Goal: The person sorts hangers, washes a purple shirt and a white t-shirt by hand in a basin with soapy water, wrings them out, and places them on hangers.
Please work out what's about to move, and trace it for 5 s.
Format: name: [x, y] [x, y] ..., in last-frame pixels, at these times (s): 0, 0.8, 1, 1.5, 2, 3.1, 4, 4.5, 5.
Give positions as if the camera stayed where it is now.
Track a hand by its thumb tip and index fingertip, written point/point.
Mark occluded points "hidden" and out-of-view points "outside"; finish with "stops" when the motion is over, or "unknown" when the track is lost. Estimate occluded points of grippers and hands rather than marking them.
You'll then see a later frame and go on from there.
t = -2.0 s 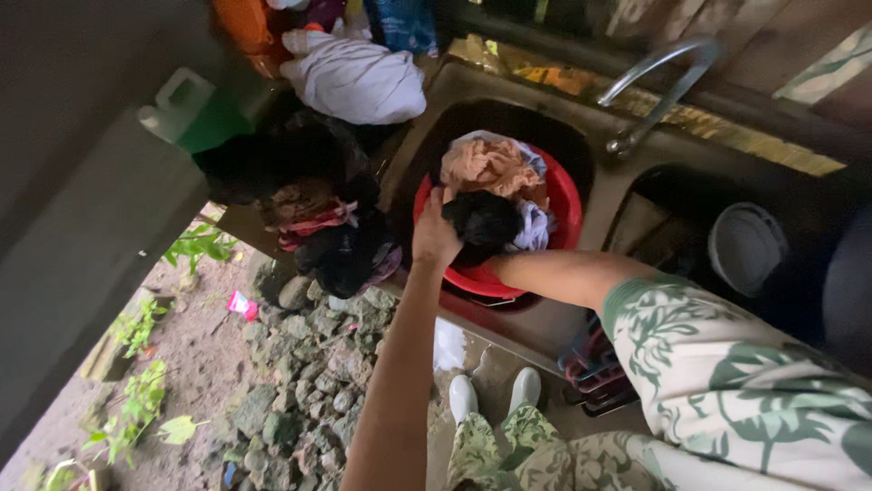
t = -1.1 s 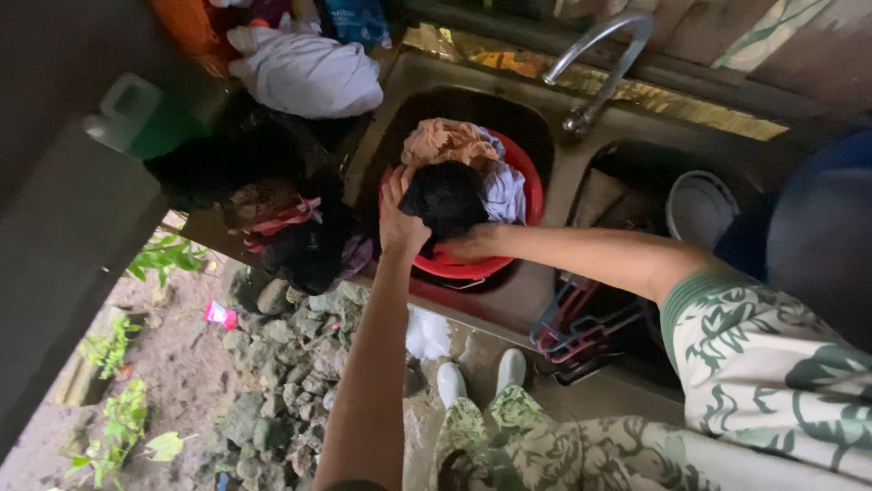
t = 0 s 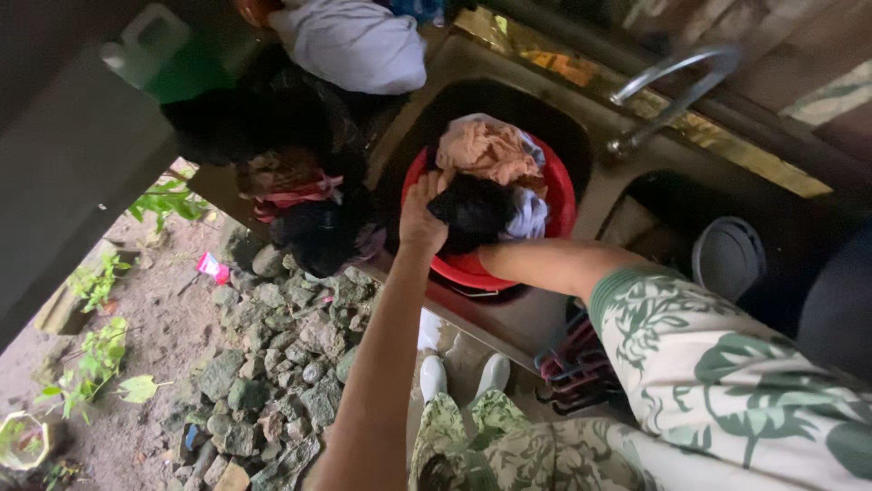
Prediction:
purple shirt: hidden [470, 254] [482, 249] [489, 227] [500, 227] [523, 222] [535, 194] [537, 201] [540, 216]
black garment: [473, 210] [498, 204] [515, 222] [660, 336] stops
red plastic bucket: [488, 211] [488, 211] [488, 211] [488, 211] [488, 211] [526, 190] [516, 201] [492, 193] [491, 203]
left hand: [444, 202]/[446, 170] [437, 202]/[436, 171] [436, 198]/[427, 158] [480, 244]/[462, 233] [480, 250]/[470, 225] [501, 226]/[495, 223] [501, 216]/[507, 195] [464, 227]/[464, 197] [523, 243]/[483, 211]
right hand: [439, 255]/[431, 250] [481, 260]/[467, 248] [492, 249]/[487, 241] [493, 220]/[490, 217] [523, 220]/[519, 208] [504, 247]/[526, 211] [543, 188]/[541, 179] [567, 184]/[564, 173] [544, 199]/[559, 182]

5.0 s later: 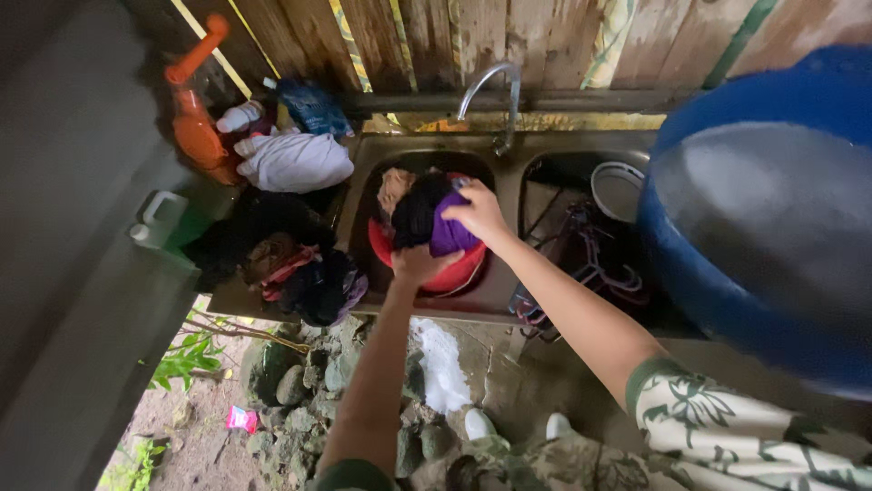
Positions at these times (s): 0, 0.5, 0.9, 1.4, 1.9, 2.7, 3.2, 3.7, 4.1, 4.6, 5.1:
purple shirt: [451, 226] [431, 258] [425, 285] hidden hidden [412, 230] [408, 194] [425, 246] [432, 257] [428, 263] [421, 256]
black garment: [417, 211] [409, 227] [402, 232] [400, 244] [401, 247] hidden hidden hidden hidden hidden hidden
left hand: [459, 256]/[429, 251] [440, 271]/[415, 269] [427, 268]/[412, 265] [425, 279]/[419, 278] [416, 283]/[415, 284] [394, 227]/[380, 212] [373, 181]/[351, 159] [416, 252]/[387, 197] [423, 271]/[398, 217] [420, 261]/[402, 217] [413, 253]/[396, 207]
right hand: [448, 214]/[451, 199] [435, 276]/[448, 257] [442, 287]/[446, 283] [430, 303]/[434, 302] [424, 295]/[431, 294] [414, 188]/[411, 191] [440, 153]/[419, 153] [427, 234]/[414, 179] [436, 261]/[414, 217] [421, 255]/[420, 220] [420, 244]/[417, 209]

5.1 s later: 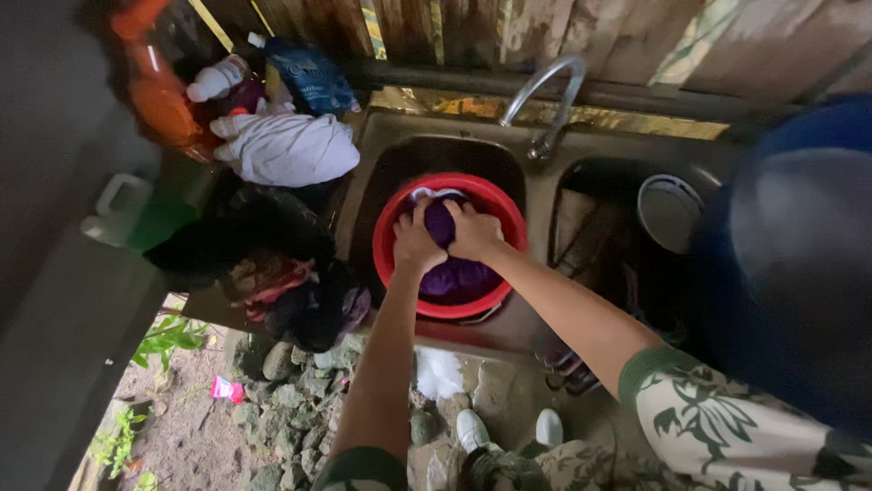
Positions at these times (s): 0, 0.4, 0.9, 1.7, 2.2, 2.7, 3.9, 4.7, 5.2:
purple shirt: [451, 259] [455, 248] [468, 175] [468, 208] [447, 205] [457, 213] [459, 235] [466, 237] [456, 222]
left hand: [441, 254]/[424, 197] [426, 240]/[435, 203] [480, 208]/[432, 165] [432, 233]/[463, 220] [433, 197]/[429, 187] [460, 214]/[445, 184] [467, 229]/[452, 209] [452, 253]/[445, 230] [416, 167]/[415, 166]
right hand: [451, 246]/[449, 202] [475, 240]/[475, 209] [521, 152]/[495, 139] [470, 185]/[468, 161] [470, 179]/[463, 179] [463, 174]/[441, 189] [471, 201]/[453, 204] [483, 223]/[477, 193] [461, 207]/[460, 184]

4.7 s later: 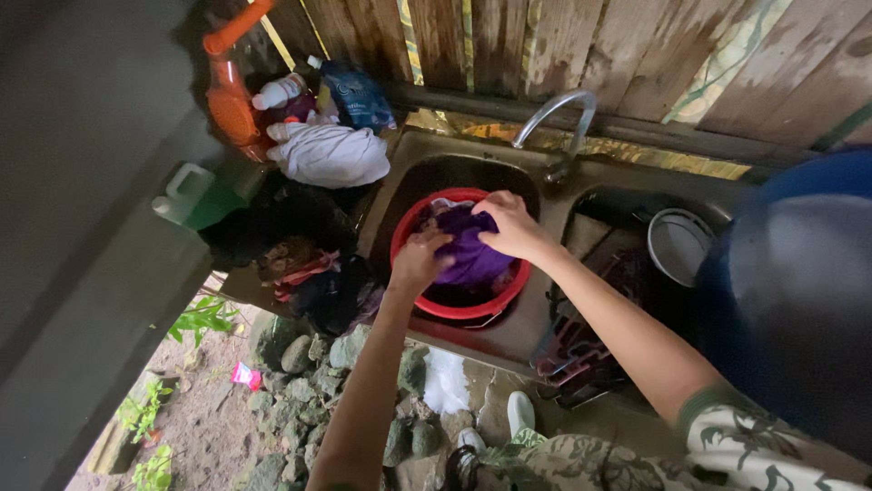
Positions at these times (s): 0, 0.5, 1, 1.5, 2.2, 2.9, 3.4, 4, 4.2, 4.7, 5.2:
purple shirt: [467, 247] [458, 229] [445, 205] [468, 204] [443, 241] [443, 234] [464, 194] [436, 216] [453, 217] [470, 240] [479, 276]
left hand: [453, 260]/[448, 238] [426, 174]/[427, 174] [459, 225]/[432, 185] [444, 205]/[435, 186] [402, 227]/[435, 215] [415, 221]/[412, 213] [420, 217]/[456, 224] [425, 209]/[416, 197] [457, 211]/[450, 202] [475, 240]/[480, 232] [480, 269]/[487, 261]
right hand: [484, 236]/[482, 209] [464, 217]/[466, 198] [467, 159]/[455, 152] [509, 193]/[463, 208] [449, 239]/[451, 199] [479, 217]/[462, 216] [468, 184]/[481, 160] [449, 197]/[448, 194] [464, 177]/[455, 186] [435, 207]/[433, 215] [439, 236]/[436, 242]

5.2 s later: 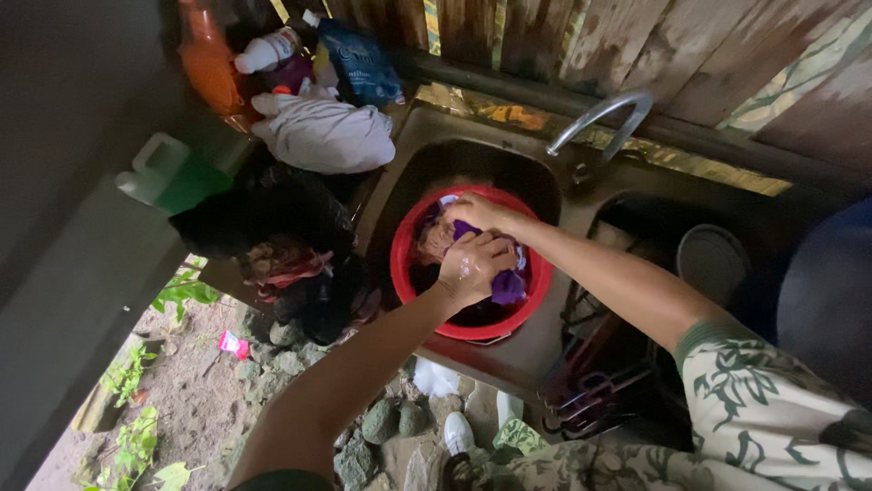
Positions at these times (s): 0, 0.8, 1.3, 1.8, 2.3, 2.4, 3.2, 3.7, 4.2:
purple shirt: [496, 270] [481, 236] [556, 263] [544, 285] [552, 306] [549, 316] outside outside outside
blue plastic hanger: hidden hidden hidden hidden [598, 320] [605, 327] outside outside outside
left hand: [501, 270]/[510, 262] [448, 216]/[454, 209] [521, 244]/[544, 234] [506, 265]/[532, 254] [506, 297]/[532, 281] [501, 312]/[527, 290] [396, 451]/[399, 433] outside/[313, 483] outside
right hand: [449, 217]/[445, 222] [525, 187]/[497, 198] [610, 307]/[625, 316] [614, 302]/[627, 304] [634, 305]/[634, 309] [637, 309]/[635, 319] [479, 470]/[476, 469] outside outside

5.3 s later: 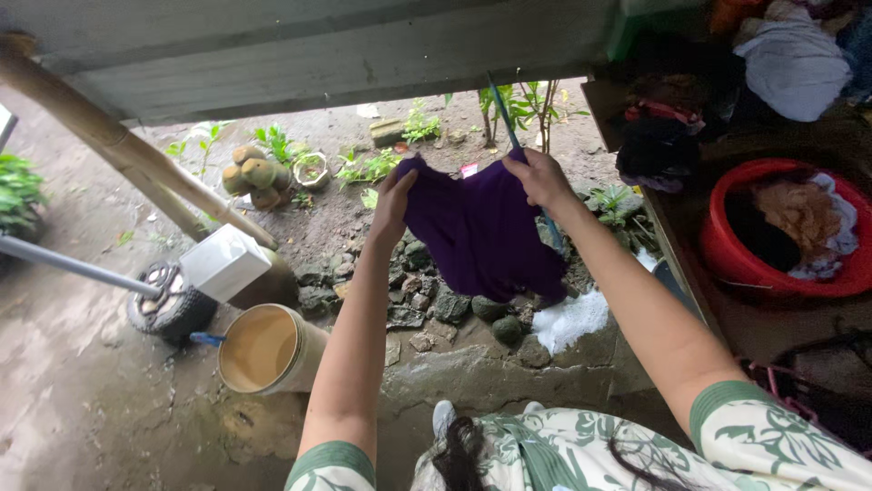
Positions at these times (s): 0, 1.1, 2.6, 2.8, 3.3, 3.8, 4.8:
purple shirt: [480, 229] [439, 233] [437, 246] [434, 217] [441, 217] [420, 231] [474, 232]
blue plastic hanger: [520, 157] [483, 179] [473, 219] [473, 179] [477, 165] [464, 216] [485, 163]
left hand: [415, 172]/[419, 164] [392, 165]/[399, 155] [427, 153]/[437, 153] [438, 192]/[420, 166] [391, 196]/[405, 202] [378, 175]/[392, 179] [417, 193]/[417, 195]
right hand: [500, 163]/[504, 167] [466, 183]/[473, 190] [446, 212]/[446, 204] [448, 165]/[442, 162] [448, 180]/[450, 173] [437, 212]/[436, 203] [452, 179]/[467, 168]

